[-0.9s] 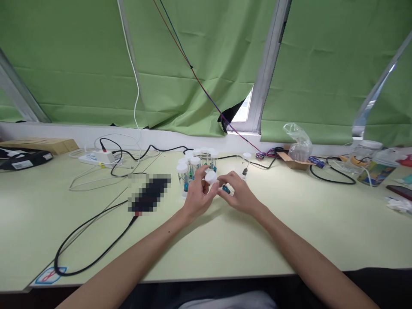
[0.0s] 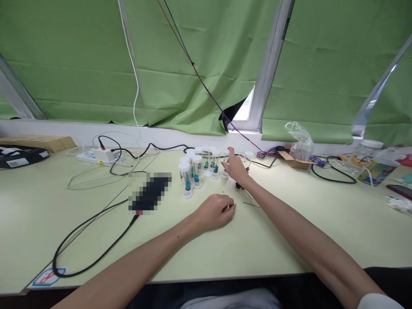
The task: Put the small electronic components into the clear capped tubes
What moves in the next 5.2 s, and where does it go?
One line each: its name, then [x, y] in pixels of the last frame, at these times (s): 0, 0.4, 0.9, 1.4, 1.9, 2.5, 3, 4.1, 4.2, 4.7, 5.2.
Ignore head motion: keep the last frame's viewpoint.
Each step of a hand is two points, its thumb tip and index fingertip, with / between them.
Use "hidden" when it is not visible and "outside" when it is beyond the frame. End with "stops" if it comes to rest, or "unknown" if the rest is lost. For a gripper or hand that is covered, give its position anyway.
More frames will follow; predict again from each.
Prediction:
empty clear tube: hidden hidden [237, 170] [236, 171] [232, 174] [229, 175] stops
small black component: [238, 185] [238, 185] [238, 185] [238, 185] [238, 185] [238, 185] [238, 185] [238, 184] [238, 182] [233, 183] [226, 185]
left hand: [233, 207]/[225, 214] [222, 191]/[223, 191] [216, 188]/[217, 183] [214, 186]/[216, 187] [214, 186]/[218, 175] [214, 186]/[215, 180] [213, 185]/[214, 179] [221, 189]/[222, 189] [222, 190]/[223, 192] [228, 188]/[226, 180] [230, 188]/[228, 187]
right hand: [224, 162]/[227, 149] [226, 166]/[230, 147] [238, 164]/[235, 158] [237, 159]/[234, 161] [233, 161]/[231, 165] [234, 158]/[232, 155] [243, 177]/[241, 178] [237, 187]/[235, 185] [237, 184]/[236, 183] [230, 176]/[231, 180] [225, 181]/[232, 195]

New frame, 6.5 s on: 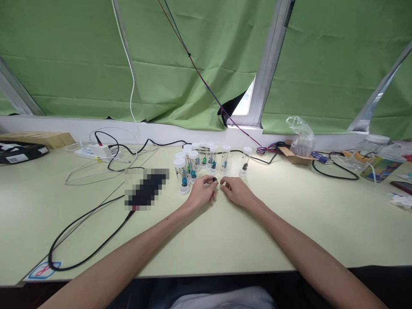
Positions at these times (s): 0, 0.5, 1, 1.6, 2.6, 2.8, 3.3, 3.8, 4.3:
small black component: [214, 179] [215, 181] [215, 182] [219, 183] [222, 184] [222, 184] [225, 188] stops
left hand: [220, 182]/[218, 180] [220, 183]/[218, 181] [221, 184]/[218, 182] [226, 185]/[225, 185] stops
right hand: [224, 186]/[220, 186] [222, 186]/[221, 187] [222, 184]/[223, 187] [221, 175]/[225, 183] [224, 178]/[228, 186] [224, 178]/[229, 186] stops

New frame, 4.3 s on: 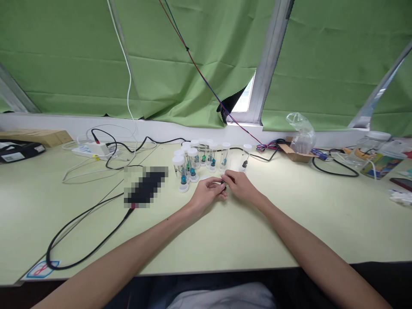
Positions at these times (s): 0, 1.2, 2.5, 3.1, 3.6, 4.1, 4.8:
small black component: [225, 186] [218, 187] stops
thin metal rod: hidden [246, 198] [246, 197] [242, 201] [233, 197] [225, 193] [222, 186]
left hand: [228, 185]/[227, 182] [219, 179]/[220, 184] [220, 179]/[221, 183] [220, 179]/[221, 183] [221, 179]/[221, 183] [219, 180]/[220, 183] [217, 177]/[219, 181]
right hand: [223, 176]/[232, 184] [246, 186]/[250, 187] [253, 197]/[251, 199] [245, 194]/[245, 197] [244, 196]/[242, 200] [235, 189]/[233, 194] [230, 187]/[229, 190]

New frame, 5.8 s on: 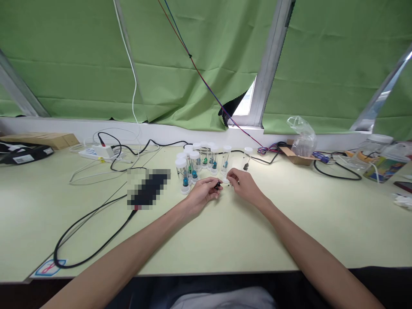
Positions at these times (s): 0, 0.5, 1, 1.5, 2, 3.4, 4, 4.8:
left hand: [219, 180]/[222, 183] [219, 181]/[222, 184] [220, 183]/[223, 185] [221, 184]/[223, 185] [221, 185]/[223, 185] [221, 188]/[221, 188] stops
right hand: [230, 177]/[228, 181] [231, 176]/[229, 181] [230, 178]/[229, 183] [229, 179]/[228, 185] [229, 180]/[228, 186] [227, 182]/[227, 189] stops

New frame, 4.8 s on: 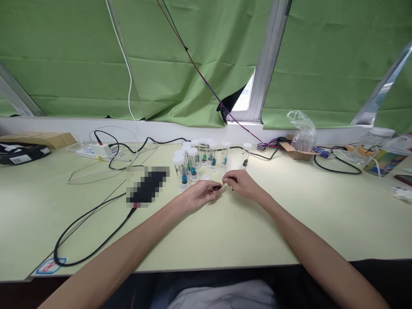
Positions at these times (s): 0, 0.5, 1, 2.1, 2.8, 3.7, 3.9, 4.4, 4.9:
thin metal rod: hidden hidden hidden hidden hidden hidden hidden [235, 173] [226, 175]
left hand: [220, 186]/[218, 185] [222, 185]/[221, 186] [221, 184]/[224, 184] [221, 181]/[226, 182] [220, 179]/[224, 180] stops
right hand: [225, 179]/[225, 187] [226, 180]/[226, 187] [227, 178]/[226, 185] [224, 174]/[227, 177] [244, 168]/[243, 172] [250, 185]/[246, 187] [251, 186]/[246, 187] [242, 170]/[239, 171] [227, 169]/[226, 168]

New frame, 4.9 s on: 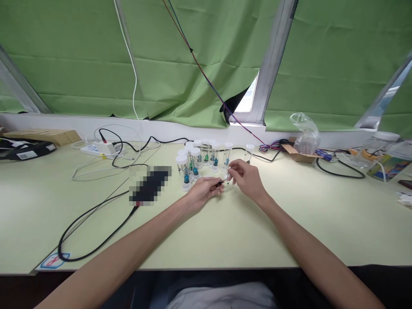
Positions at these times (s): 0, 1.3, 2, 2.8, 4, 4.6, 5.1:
small black component: [219, 184] [220, 185] [220, 186] [220, 186] [220, 182] [219, 178] [214, 171]
thin metal rod: [229, 176] [226, 179] [226, 179] [225, 180] [224, 175] [223, 172] [221, 170]
left hand: [222, 179]/[224, 182] [222, 181]/[224, 185] [222, 182]/[225, 186] [222, 181]/[224, 183] [221, 179]/[223, 178] [222, 177]/[221, 175] [220, 174]/[215, 168]
right hand: [229, 170]/[228, 169] [225, 174]/[225, 175] [225, 175]/[224, 178] [225, 175]/[222, 177] [227, 170]/[225, 174] stops

